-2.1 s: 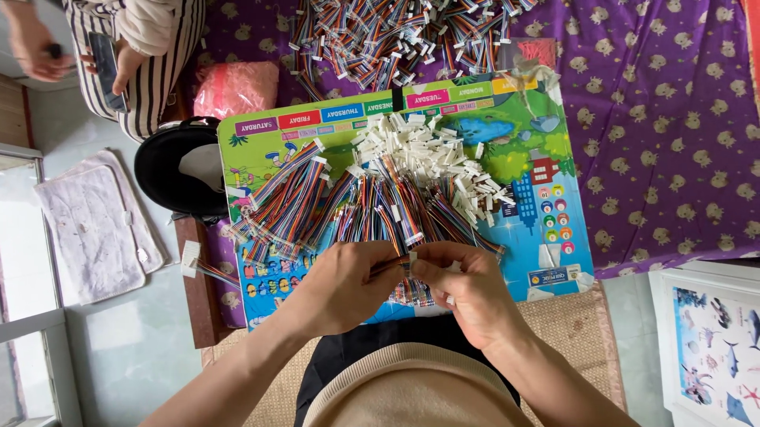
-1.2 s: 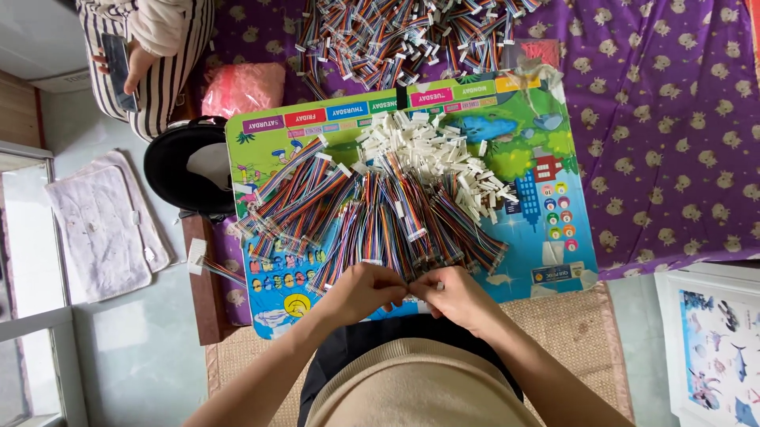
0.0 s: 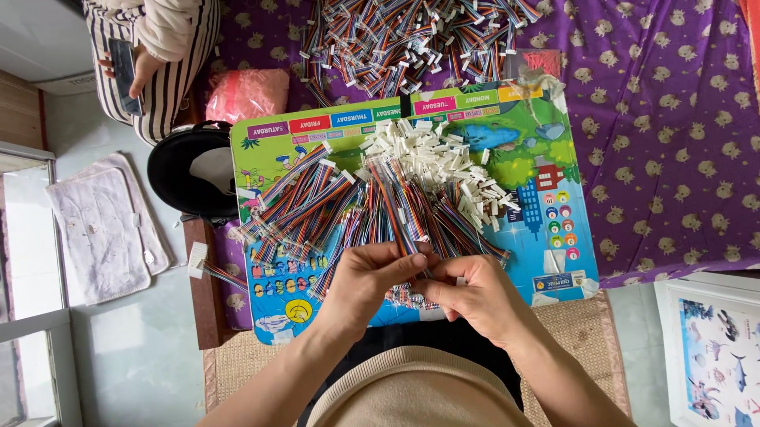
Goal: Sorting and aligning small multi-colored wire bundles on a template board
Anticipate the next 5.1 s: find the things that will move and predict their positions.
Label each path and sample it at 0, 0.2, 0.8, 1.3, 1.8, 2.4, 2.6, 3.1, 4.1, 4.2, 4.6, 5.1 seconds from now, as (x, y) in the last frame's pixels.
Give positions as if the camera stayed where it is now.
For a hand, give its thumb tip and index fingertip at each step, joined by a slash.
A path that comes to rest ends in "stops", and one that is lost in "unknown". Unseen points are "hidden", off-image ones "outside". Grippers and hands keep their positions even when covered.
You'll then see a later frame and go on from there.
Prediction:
multicolored wire bundle: (399, 228) (395, 222) (408, 272) (410, 290) (411, 300) (412, 296) (412, 300) (412, 288) (373, 283) (377, 291) stops
handful of white connectors: hidden hidden hidden hidden hidden hidden hidden hidden (462, 260) (460, 263) (459, 270) (466, 285)
left hand: (431, 256)/(427, 273) (417, 251)/(426, 251) (431, 226)/(422, 250) (454, 256)/(430, 286) (453, 268)/(428, 294) (452, 266)/(424, 296) (446, 265)/(432, 288) (450, 250)/(439, 283) (413, 253)/(417, 266) (418, 268)/(422, 280) (421, 270)/(424, 282) (420, 272)/(423, 275)
right hand: (411, 286)/(428, 301) (421, 279)/(439, 310) (451, 242)/(448, 273) (440, 230)/(430, 238) (435, 229)/(436, 265) (429, 225)/(430, 255) (430, 223)/(429, 254) (440, 220)/(442, 252) (443, 228)/(429, 220) (437, 232)/(422, 220) (429, 241)/(420, 228) (436, 267)/(422, 248)

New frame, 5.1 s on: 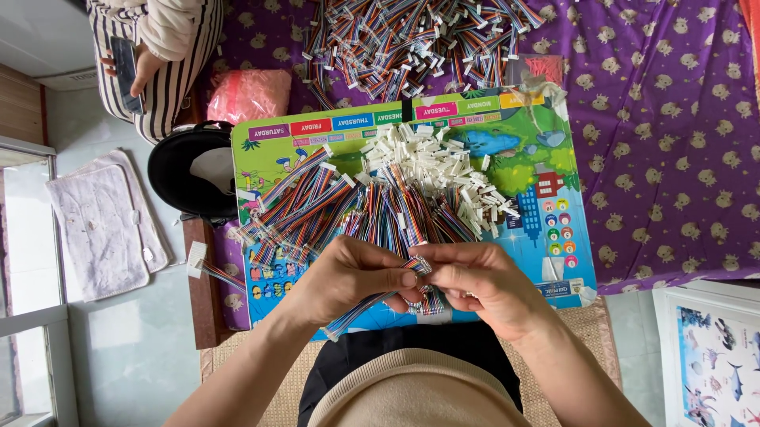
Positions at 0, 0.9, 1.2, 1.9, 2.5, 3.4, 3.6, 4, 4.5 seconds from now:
multicolored wire bundle: (370, 300) (373, 307) (361, 309) (353, 305) (355, 301) (381, 271) (384, 272) (316, 200) (312, 211)
white plastic connector: (419, 249) (428, 274) (430, 278) (425, 283) (421, 280) (414, 263) (413, 264) (347, 179) (347, 183)
handful of white connectors: (463, 294) (471, 297) (480, 298) hidden hidden hidden hidden hidden hidden
left hand: (418, 281)/(420, 284) (419, 288)/(425, 299) (419, 301)/(419, 306) (414, 296)/(416, 300) (416, 288)/(416, 304) (400, 270)/(386, 288) (403, 272)/(386, 287) (336, 192)/(335, 191) (385, 263)/(396, 276)
right hand: (434, 276)/(420, 256) (433, 282)/(419, 268) (442, 284)/(425, 265) (432, 284)/(422, 273) (420, 281)/(415, 273) (414, 271)/(411, 263) (413, 271)/(410, 264) (414, 279)/(422, 285) (416, 281)/(412, 288)

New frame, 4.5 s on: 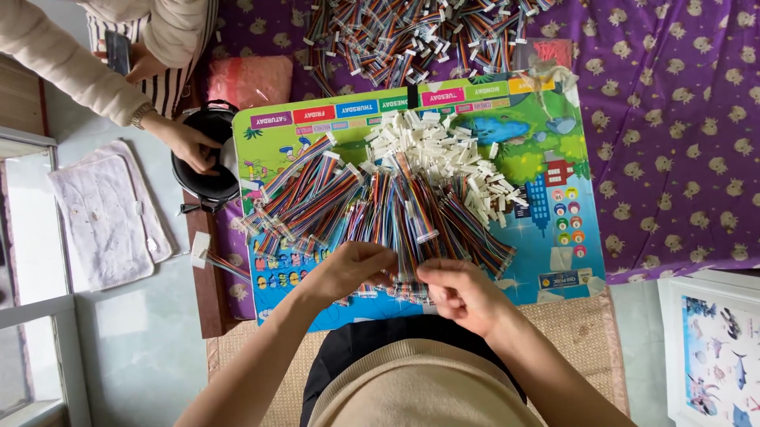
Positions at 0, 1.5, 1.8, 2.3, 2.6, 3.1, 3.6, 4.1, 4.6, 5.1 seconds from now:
multicolored wire bundle: (404, 249) (392, 240) (390, 255) (389, 299) (395, 299) (393, 298) (394, 302) (393, 307) (386, 317) (374, 301)
left hand: (393, 254)/(404, 267) (394, 221)/(410, 230) (390, 206)/(405, 221) (430, 263)/(419, 290) (435, 273)/(418, 295) (438, 268)/(412, 299) (436, 270)/(417, 297) (424, 272)/(427, 285) (425, 278)/(430, 289) (423, 261)/(424, 278)
right hand: (425, 272)/(420, 279) (409, 297)/(419, 320) (402, 315)/(440, 346) (439, 226)/(422, 227) (428, 225)/(418, 230) (438, 230)/(422, 228) (428, 215)/(438, 265) (439, 223)/(445, 272) (431, 231)/(434, 274) (427, 228)/(406, 230)

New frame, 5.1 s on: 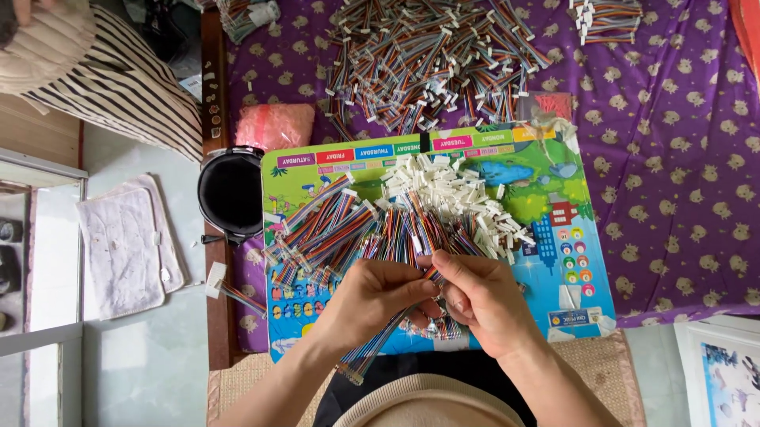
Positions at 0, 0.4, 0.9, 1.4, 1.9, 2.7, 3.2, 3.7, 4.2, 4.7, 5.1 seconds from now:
multicolored wire bundle: (388, 326) (393, 318) (388, 320) (389, 350) (396, 367) (417, 344) (427, 339) (431, 337) (436, 342) (409, 351) (400, 352)
white plastic connector: hidden hidden hidden (439, 280) (451, 318) (470, 293) (482, 300) (485, 294) (492, 301) (478, 309) (471, 317)
handful of white connectors: (468, 294) (465, 292) (473, 295) (468, 316) hidden hidden hidden hidden hidden hidden hidden
left hand: (435, 287)/(436, 304) (433, 282)/(439, 295) (427, 281)/(435, 293) (431, 323)/(435, 335) (437, 346)/(443, 357) (466, 310)/(465, 325) (490, 318)/(489, 329) (490, 314)/(489, 323) (498, 322)/(498, 331) (474, 341)/(472, 348) (467, 346)/(465, 352)
right hand: (438, 258)/(418, 260) (446, 253)/(414, 267) (474, 266)/(435, 243) (449, 283)/(448, 279) (451, 337)/(441, 323) (479, 284)/(461, 301) (490, 310)/(470, 296) (497, 290)/(473, 284) (495, 310)/(471, 292) (487, 318)/(474, 305) (481, 326)/(469, 311)

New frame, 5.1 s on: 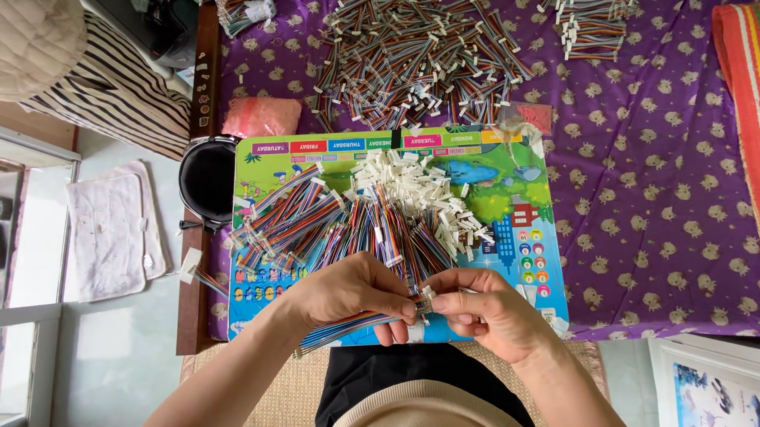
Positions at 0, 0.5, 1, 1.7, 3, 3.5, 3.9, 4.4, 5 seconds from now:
multicolored wire bundle: (355, 321) (352, 318) (353, 314) (350, 312) (355, 276) (368, 271) (359, 271) (298, 217) (295, 217)
white plastic connector: (427, 295) (425, 299) (426, 301) (421, 301) (401, 281) (401, 276) (400, 279) hidden hidden
left hand: (415, 314)/(415, 323) (410, 313)/(409, 322) (412, 312)/(409, 322) (411, 308)/(406, 322) (384, 287)/(376, 307) (387, 282)/(377, 298) (379, 273)/(367, 298) (339, 230)/(338, 215) (382, 265)/(406, 263)
right hand: (436, 304)/(427, 290) (433, 305)/(426, 293) (431, 304)/(425, 291) (418, 307)/(418, 299) (401, 286)/(398, 276) (403, 283)/(398, 272) (405, 286)/(400, 274) (431, 255)/(422, 264) (411, 284)/(404, 287)

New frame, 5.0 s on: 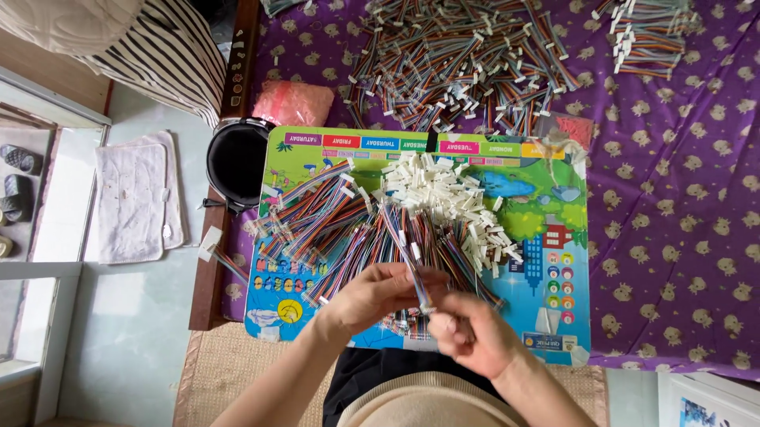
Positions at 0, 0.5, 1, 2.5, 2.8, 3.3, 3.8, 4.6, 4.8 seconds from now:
multicolored wire bundle: (406, 259) (430, 246) (422, 250) (403, 319) (395, 317) (393, 316) (393, 324) (386, 320) (388, 329)
white plastic connector: hidden hidden hidden hidden hidden hidden hidden (435, 275) (428, 291)
handful of white connectors: hidden hidden hidden hidden hidden hidden hidden (463, 302) (463, 320)
left hand: (413, 279)/(436, 278) (445, 295)/(450, 313) (438, 278)/(435, 294) (437, 292)/(432, 309) (433, 289)/(432, 305) (425, 290)/(414, 308) (432, 294)/(435, 309) (420, 305)/(425, 314) (425, 315)/(430, 325)
right hand: (439, 299)/(430, 302) (439, 300)/(437, 315) (434, 308)/(448, 333) (437, 260)/(432, 267) (435, 262)/(428, 270) (433, 265)/(444, 291) (424, 271)/(421, 269) (435, 284)/(428, 265) (431, 303)/(425, 283)

